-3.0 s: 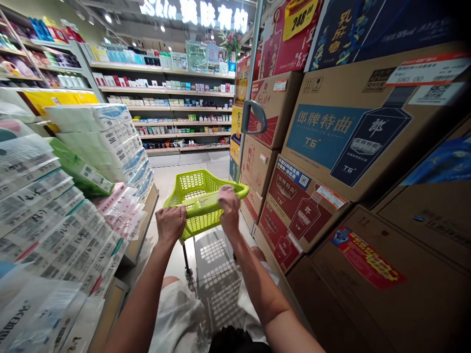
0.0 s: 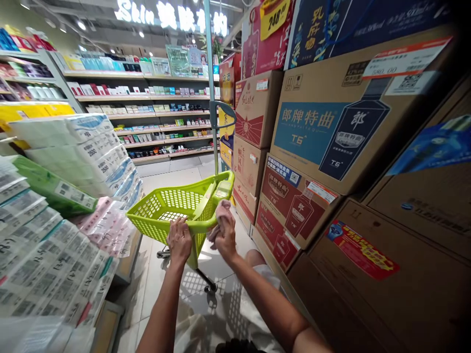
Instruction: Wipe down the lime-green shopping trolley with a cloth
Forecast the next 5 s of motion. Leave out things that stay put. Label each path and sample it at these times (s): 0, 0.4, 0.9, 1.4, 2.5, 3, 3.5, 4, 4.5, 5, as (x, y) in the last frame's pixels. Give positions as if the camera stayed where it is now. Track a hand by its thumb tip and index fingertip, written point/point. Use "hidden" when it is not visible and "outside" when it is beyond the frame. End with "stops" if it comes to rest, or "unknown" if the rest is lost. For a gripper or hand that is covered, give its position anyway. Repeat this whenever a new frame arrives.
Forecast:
lime-green shopping trolley: (184, 216) (178, 214) (177, 218) (173, 223) (172, 234) (174, 233) (173, 232) (174, 235) stops
pink cloth: (222, 216) (222, 220) (229, 189) (235, 191) (224, 210) (225, 210) (227, 210) (221, 192) (201, 187) (206, 194)
left hand: (184, 223)/(188, 217) (191, 223)/(192, 217) (203, 222)/(202, 213) (206, 223)/(207, 209) (202, 221)/(206, 221) (203, 221)/(208, 222) (205, 221)/(209, 219) (207, 224)/(211, 221) (209, 233)/(212, 227) (198, 241)/(208, 225)
right hand: (222, 225)/(220, 205) (220, 226)/(218, 208) (232, 208)/(220, 203) (235, 208)/(224, 194) (220, 225)/(218, 204) unknown

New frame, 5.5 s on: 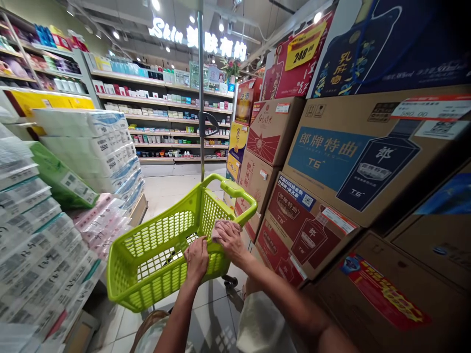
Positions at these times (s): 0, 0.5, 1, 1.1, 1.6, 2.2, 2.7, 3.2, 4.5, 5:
lime-green shopping trolley: (175, 245) (179, 246) (179, 246) (181, 245) (175, 245) (174, 245) (180, 240) stops
pink cloth: (221, 231) (221, 223) (205, 223) (214, 237) (216, 237) (211, 242) (199, 247) (125, 271) hidden hidden
left hand: (203, 241)/(208, 237) (204, 236)/(208, 233) (213, 235)/(215, 227) (216, 240)/(222, 230) (222, 241)/(223, 230) (214, 246)/(219, 233) (198, 253)/(204, 239) (136, 281)/(143, 265) unknown
right hand: (224, 236)/(213, 231) (224, 232)/(222, 218) (246, 196)/(248, 188) (246, 197)/(246, 190) (238, 200)/(243, 195) (239, 206)/(236, 193) stops

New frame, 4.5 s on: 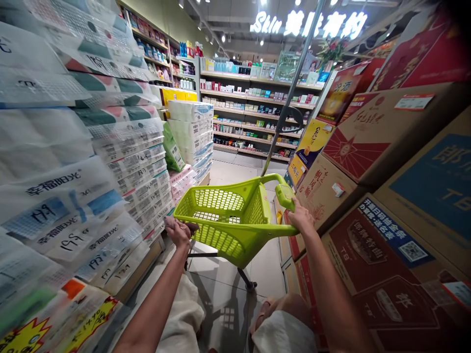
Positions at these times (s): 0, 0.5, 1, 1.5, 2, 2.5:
pink cloth: hidden hidden hidden (214, 227) (235, 227) (228, 229)
right hand: (290, 210)/(294, 198) (291, 211)/(294, 199) (288, 212)/(292, 200) (287, 212)/(291, 200) (286, 212)/(291, 200) (259, 224)/(263, 220)

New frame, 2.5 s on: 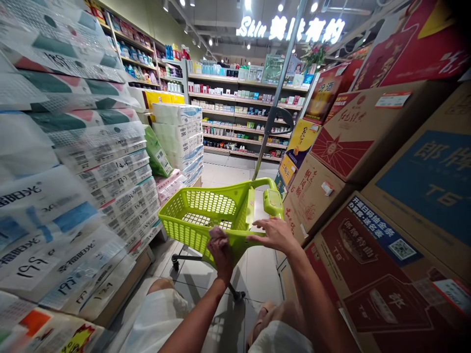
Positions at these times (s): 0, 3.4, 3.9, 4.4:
lime-green shopping trolley: (215, 218) (218, 236) (219, 239) (220, 240)
pink cloth: (217, 237) (173, 224) hidden hidden
left hand: (223, 244)/(224, 242) (177, 220)/(171, 219) unknown
right hand: (248, 232)/(253, 226) (231, 269)/(245, 280) (237, 275)/(254, 287) (247, 276)/(264, 286)

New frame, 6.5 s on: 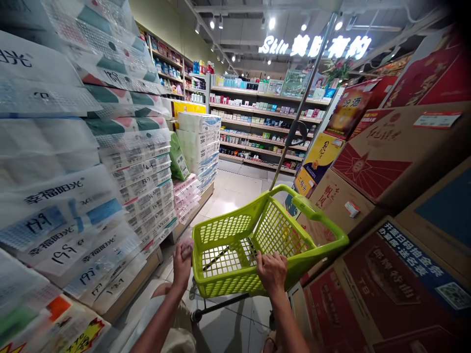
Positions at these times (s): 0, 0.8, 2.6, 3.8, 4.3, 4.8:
pink cloth: hidden (199, 269) hidden (223, 261) (211, 266) hidden
right hand: (261, 252)/(262, 266) (265, 257)/(265, 270) (229, 291)/(230, 295) (245, 296)/(247, 308) (237, 297)/(236, 308) (247, 308)/(249, 324)

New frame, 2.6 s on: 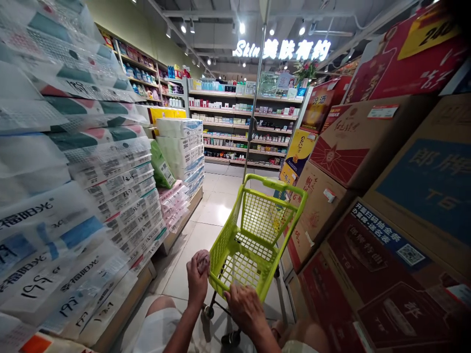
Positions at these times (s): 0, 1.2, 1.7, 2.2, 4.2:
lime-green shopping trolley: (250, 245) (240, 249) (236, 247) (240, 253) (241, 245)
pink cloth: hidden (218, 263) (206, 270) hidden (213, 258)
right hand: (226, 292)/(227, 295) (242, 293)/(245, 304) (234, 295)/(235, 307) (246, 304)/(249, 319) (266, 298)/(269, 316)

